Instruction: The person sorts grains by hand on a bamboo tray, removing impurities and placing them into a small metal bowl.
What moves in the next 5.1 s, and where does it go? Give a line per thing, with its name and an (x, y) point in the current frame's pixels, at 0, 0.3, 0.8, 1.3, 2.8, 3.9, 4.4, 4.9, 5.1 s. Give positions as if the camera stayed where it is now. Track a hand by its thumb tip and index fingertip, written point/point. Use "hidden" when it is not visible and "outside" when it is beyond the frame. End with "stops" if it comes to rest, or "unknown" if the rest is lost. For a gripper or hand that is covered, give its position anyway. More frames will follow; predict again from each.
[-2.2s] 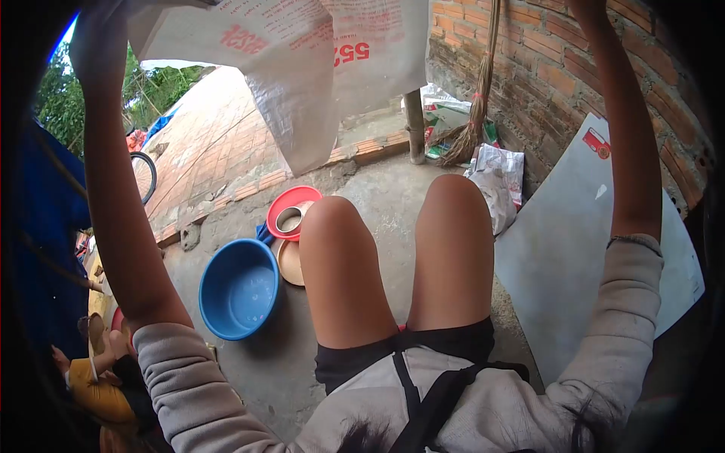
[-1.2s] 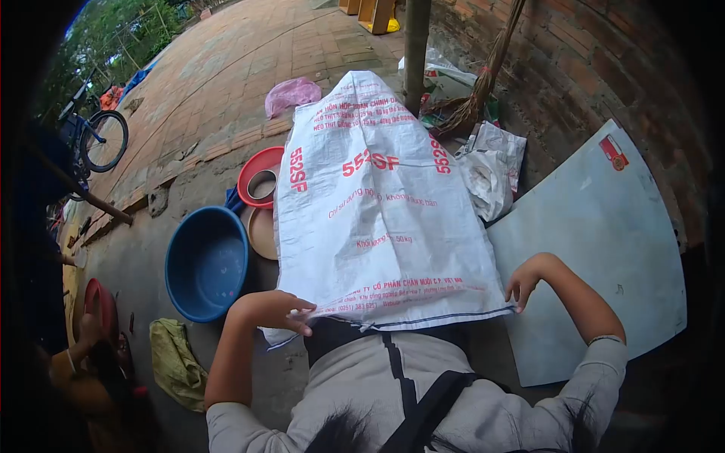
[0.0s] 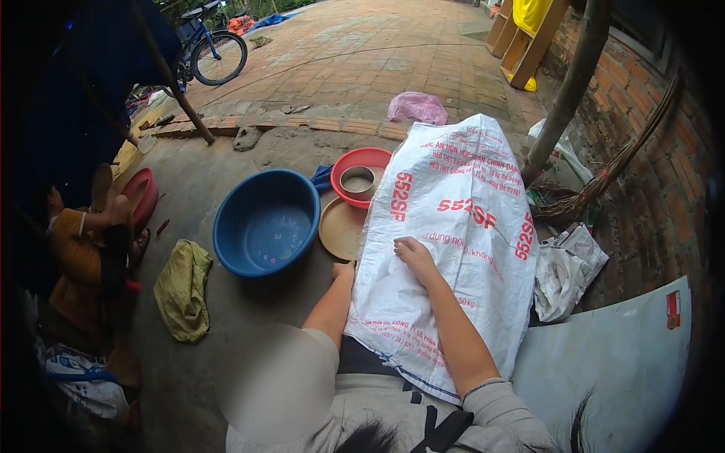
round bamboo tray: (343, 229) (345, 225) (339, 230) (340, 241) (292, 209) (465, 219) (475, 223) (425, 218) (496, 236)
left hand: (357, 262)/(340, 267) (352, 250)/(349, 249) (328, 242)/(324, 239) (317, 267)/(315, 263) (233, 241)/(235, 224) (382, 201)/(389, 179) (401, 201)/(405, 180) (347, 202)/(358, 182) (422, 218)/(427, 196)
right hand: (397, 244)/(394, 242) (405, 242)/(400, 240) (424, 238)/(414, 237) (422, 239)/(415, 239) (423, 207)/(402, 206) (523, 222)/(517, 204) (530, 226)/(525, 210) (483, 219)/(480, 205) (551, 235)/(542, 218)

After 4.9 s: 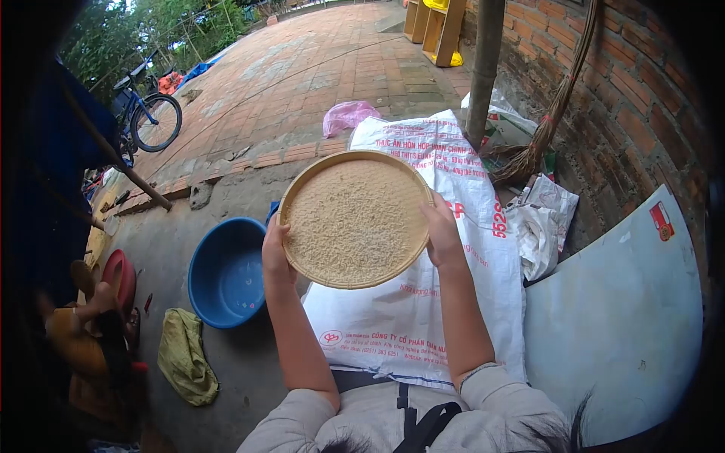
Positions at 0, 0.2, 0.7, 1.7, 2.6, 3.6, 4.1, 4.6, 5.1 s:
round bamboo tray: (356, 220) (435, 213) (381, 216) (317, 238) (254, 277) (344, 233) (344, 235) (286, 257) (299, 248)
left hand: (290, 227)/(296, 205) (363, 219)/(364, 197) (312, 226)/(316, 205) (256, 249)/(262, 228) (196, 294)/(200, 271) (274, 255)/(278, 236) (274, 252)/(278, 233) (228, 270)/(235, 249) (240, 266)/(245, 244)
right hand: (424, 201)/(418, 188) (500, 192)/(486, 179) (444, 199)/(438, 185) (381, 216)/(382, 201) (316, 249)/(312, 234) (409, 201)/(398, 189) (409, 204)/(400, 192) (345, 238)/(348, 218) (359, 226)/(361, 207)

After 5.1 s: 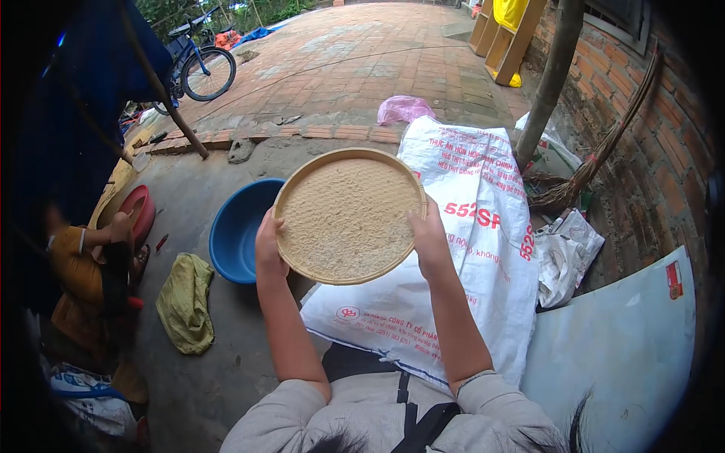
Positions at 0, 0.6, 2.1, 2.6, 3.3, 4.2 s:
round bamboo tray: (350, 216) (385, 208) (372, 216) (364, 222) (424, 211) (425, 207)
left hand: (286, 220)/(295, 200) (317, 210)/(322, 191) (313, 216)/(319, 201) (310, 221)/(316, 208) (371, 220)/(372, 205) (371, 217)/(368, 196)
right hand: (414, 209)/(418, 192) (453, 201)/(450, 187) (433, 210)/(430, 201) (420, 217)/(424, 206) (483, 208)/(477, 199) (484, 209)/(481, 196)

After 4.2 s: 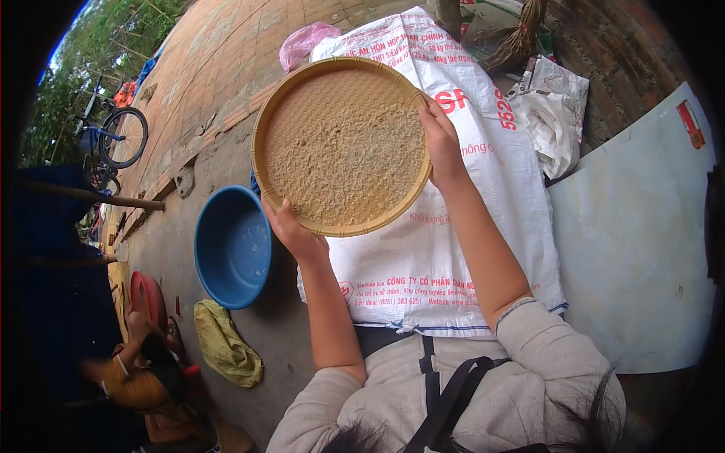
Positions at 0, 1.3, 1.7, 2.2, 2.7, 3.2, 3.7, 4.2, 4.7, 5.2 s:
round bamboo tray: (343, 147) (345, 143) (332, 133) (350, 148) (349, 178) (374, 187) (391, 180) (402, 177) (416, 171) (415, 183)
left hand: (288, 199)/(276, 175) (287, 202)/(264, 180) (281, 210)/(256, 189) (290, 196)/(276, 181) (391, 215)/(399, 203) (367, 237)/(372, 231) (344, 214)/(322, 193) (351, 212)/(338, 185) (357, 199)/(348, 171) (357, 221)/(336, 188)
right hand: (421, 108)/(410, 93) (430, 100)/(415, 89) (430, 102)/(414, 88) (421, 114)/(413, 109) (400, 133)/(392, 133) (413, 139)/(408, 141) (428, 131)/(424, 125) (442, 145)/(448, 141) (469, 147)/(473, 143) (470, 154)/(471, 144)

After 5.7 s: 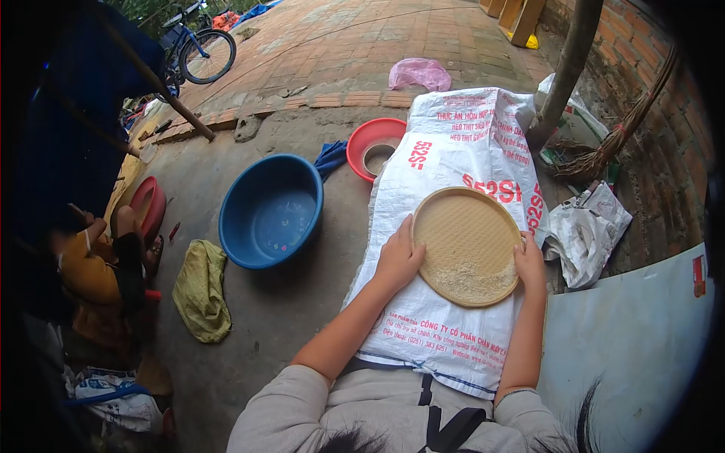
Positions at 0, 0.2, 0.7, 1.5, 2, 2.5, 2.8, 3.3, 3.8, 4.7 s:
red plastic basin: (376, 148) (376, 148) (376, 148) (366, 167) (328, 220) (334, 234) stops
small metal bowl: (378, 160) (378, 160) (378, 160) (378, 160) (378, 160) (328, 235) (335, 238) (333, 227) (320, 200) (284, 204)
left hand: (422, 246)/(406, 215) (424, 239)/(408, 214) (385, 187)/(382, 186) (348, 194)/(347, 195) (315, 251)/(317, 253) (317, 240)/(299, 226) (326, 254)/(319, 245) (325, 245)/(320, 230) (317, 218)/(296, 190) (289, 220)/(256, 210)
right hand: (518, 242)/(523, 232) (515, 233)/(524, 220) (468, 255)/(472, 234) (470, 254)/(474, 232) (468, 255)/(473, 234) (480, 266)/(484, 256) (469, 274)/(473, 262) (470, 272)/(473, 266) (473, 265)/(476, 261) (472, 264)/(475, 261)

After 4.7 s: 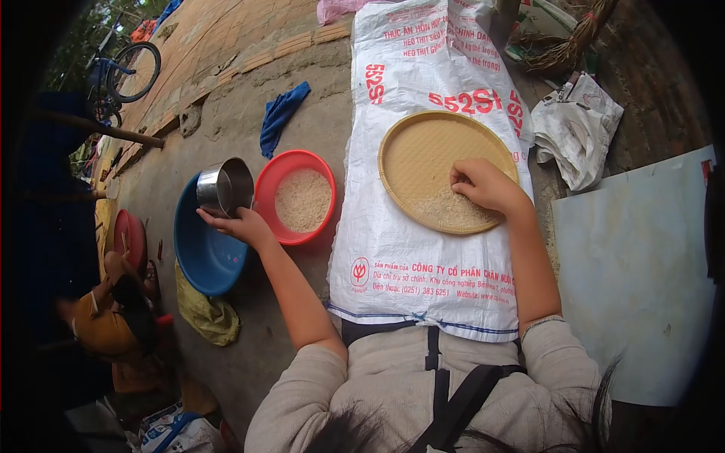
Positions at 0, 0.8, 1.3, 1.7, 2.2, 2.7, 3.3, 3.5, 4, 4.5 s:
round bamboo tray: (449, 172) (449, 172) (466, 168) (466, 165) (489, 157) (481, 145) stops
small metal bowl: (225, 188) (444, 179) (430, 170) (421, 163) (401, 147) (381, 163) (418, 34) (455, 79) (396, 65) (411, 71)
left hand: (240, 201)/(204, 205) (417, 170)/(402, 146) (395, 169)/(402, 152) (386, 167)/(392, 150) (361, 170)/(362, 144) (336, 184)/(335, 154) (378, 3)/(401, 40) (411, 41)/(425, 57) (346, 49)/(367, 71) (362, 48)/(379, 71)
right hand: (456, 187)/(458, 183) (450, 163)/(457, 155) (496, 143)/(501, 145) (505, 151)/(518, 137) (533, 127)/(536, 117) (468, 177)/(466, 161) (517, 19)/(519, 13) (486, 55)/(487, 46) (465, 152)/(464, 127) (458, 177)/(457, 169)

